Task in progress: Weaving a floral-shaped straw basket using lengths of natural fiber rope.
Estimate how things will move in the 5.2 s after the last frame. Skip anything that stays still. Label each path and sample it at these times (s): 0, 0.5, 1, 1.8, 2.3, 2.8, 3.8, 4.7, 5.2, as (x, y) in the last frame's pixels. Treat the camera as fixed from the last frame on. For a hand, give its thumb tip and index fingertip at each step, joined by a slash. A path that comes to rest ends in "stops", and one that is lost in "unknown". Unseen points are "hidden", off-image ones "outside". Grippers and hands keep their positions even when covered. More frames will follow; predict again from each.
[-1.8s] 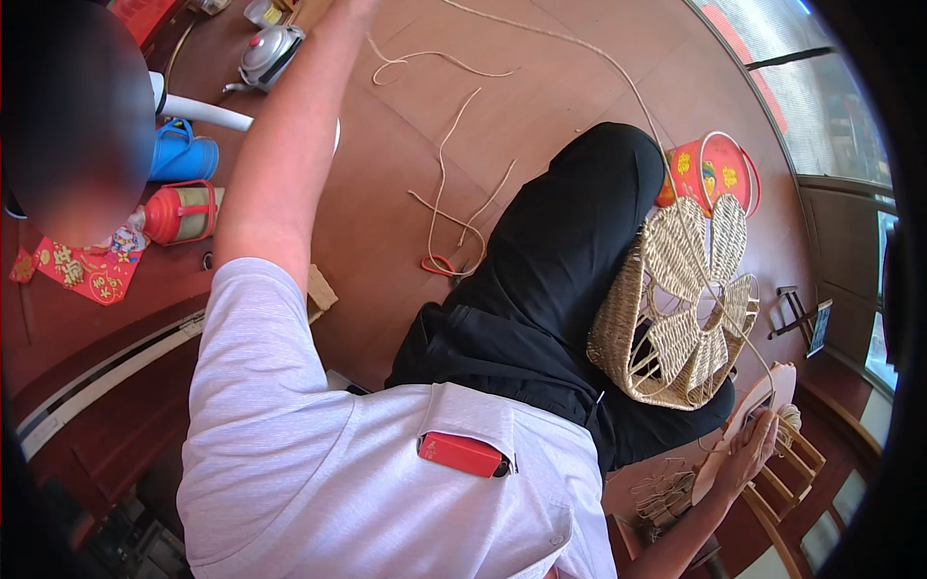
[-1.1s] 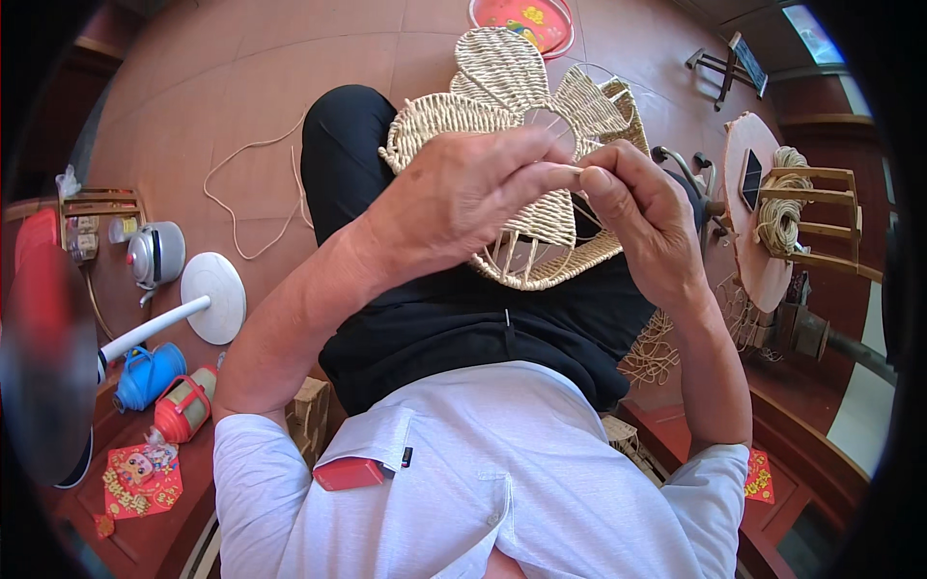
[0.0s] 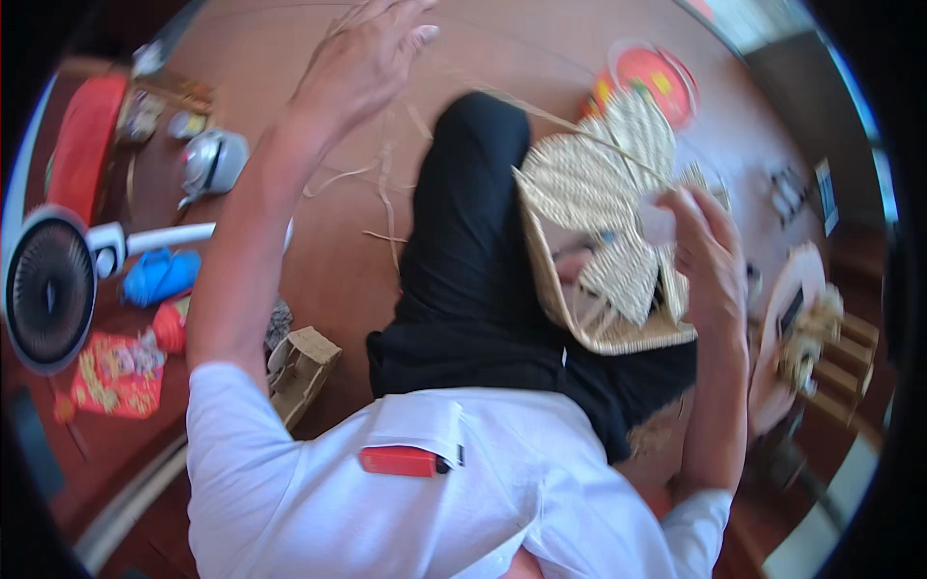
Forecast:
long natural fiber rope strand: (579, 130) (565, 286) (441, 255) (506, 260) (512, 257) (503, 254) (503, 253) (515, 270) (510, 267)
left hand: (431, 30)/(434, 8) (537, 269)/(545, 263) (556, 281)/(561, 274) (581, 327)/(598, 322) (586, 333)/(591, 329) (582, 339)/(595, 334) (589, 337)/(597, 334) (597, 353)/(620, 349) (574, 327)/(613, 310)
right hand: (676, 198)/(659, 206) (648, 307)/(637, 308) (585, 324)/(596, 277) (623, 357)/(623, 345) (632, 339)/(635, 327) (621, 337)/(636, 293) (618, 356)/(637, 357) (591, 364)/(606, 363) (599, 346)/(608, 335)

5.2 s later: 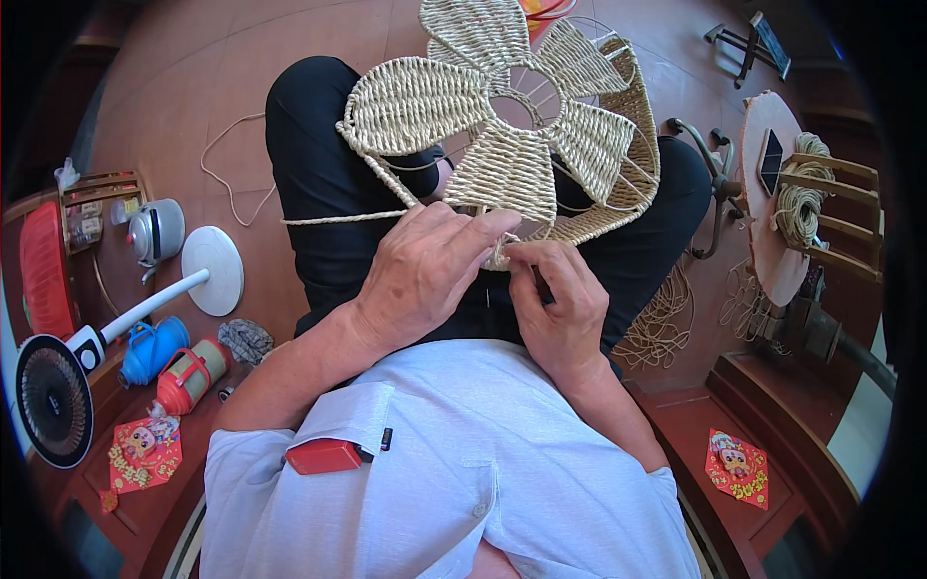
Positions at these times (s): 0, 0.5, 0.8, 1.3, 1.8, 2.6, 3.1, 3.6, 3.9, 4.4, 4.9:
long natural fiber rope strand: (374, 216) (377, 215) (378, 214) (393, 204) (398, 201) (398, 203) (391, 202) (395, 203) (347, 211) (414, 207) (413, 271)
left hand: (479, 251)/(511, 217) (477, 251)/(521, 179) (479, 244)/(520, 183) (470, 255)/(504, 213) (455, 260)/(476, 244) (453, 261)/(466, 245) (447, 261)/(462, 250) (448, 257)/(468, 246) (452, 241)/(461, 221) (404, 215)/(400, 191) (374, 285)/(368, 278)
right hand: (517, 264)/(518, 247) (514, 247)/(521, 227) (513, 245)/(521, 219) (531, 264)/(528, 244) (513, 270)/(519, 254) (491, 274)/(504, 261) (478, 277)/(490, 267) (486, 280)/(475, 252) (482, 277)/(473, 252) (488, 282)/(473, 248) (484, 270)/(477, 245)

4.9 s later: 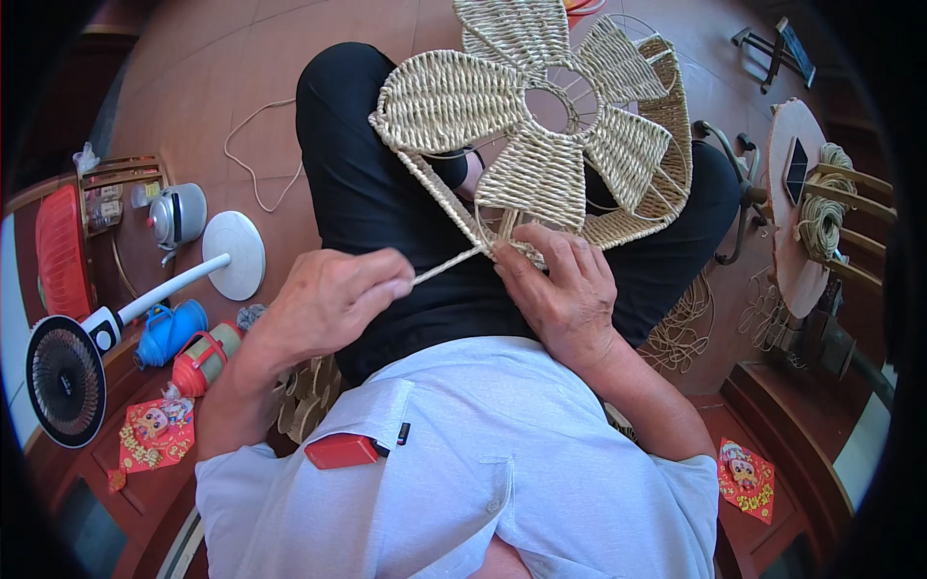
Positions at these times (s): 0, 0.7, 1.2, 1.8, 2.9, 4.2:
long natural fiber rope strand: (442, 266) (475, 268) (504, 242) (445, 198) (382, 208) (418, 224)
left hand: (402, 278)/(396, 271) (445, 219)/(441, 256) (488, 209)/(486, 246) (412, 168)/(396, 169) (465, 214)/(456, 198) (500, 326)/(498, 317)
right hand: (512, 268)/(508, 242) (499, 271)/(506, 259) (489, 269)/(522, 251) (495, 254)/(505, 248) (497, 255)/(500, 247) (489, 271)/(500, 244)

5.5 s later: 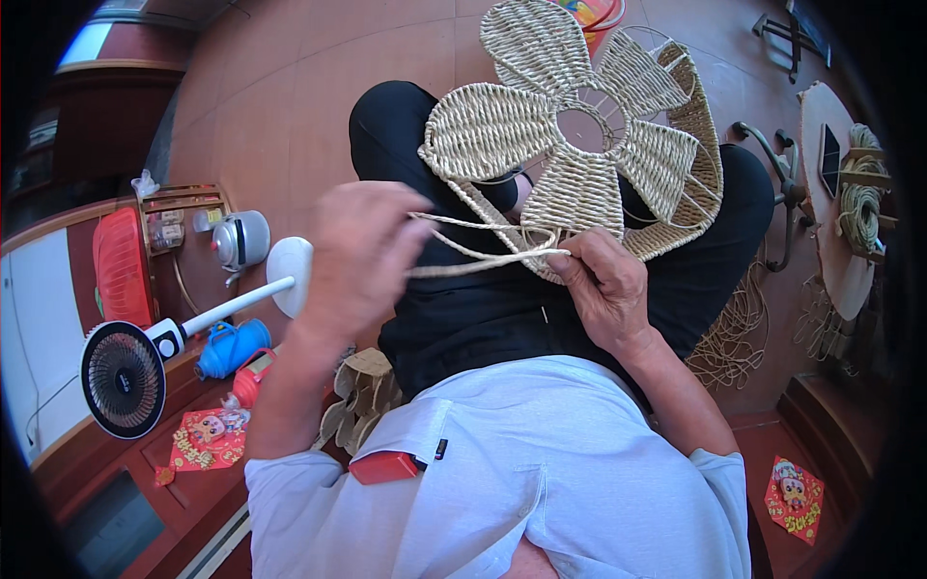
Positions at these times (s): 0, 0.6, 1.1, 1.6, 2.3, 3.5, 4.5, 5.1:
long natural fiber rope strand: (463, 239) (360, 155) (474, 223) (432, 174) (441, 209) (466, 213) (656, 273) (715, 305)
left hand: (411, 228)/(410, 210) (143, 171)/(148, 174) (420, 194)/(421, 164) (247, 183)/(248, 162) (541, 263)/(539, 254) (557, 300)/(559, 268) (584, 282)/(598, 263) (598, 279)/(584, 275)
right hand: (550, 259)/(560, 255) (550, 258)/(562, 253) (554, 255)/(566, 253) (556, 251)/(568, 251) (558, 239)/(576, 239) (584, 261)/(585, 221) (705, 287)/(720, 273) (835, 334)/(845, 310)

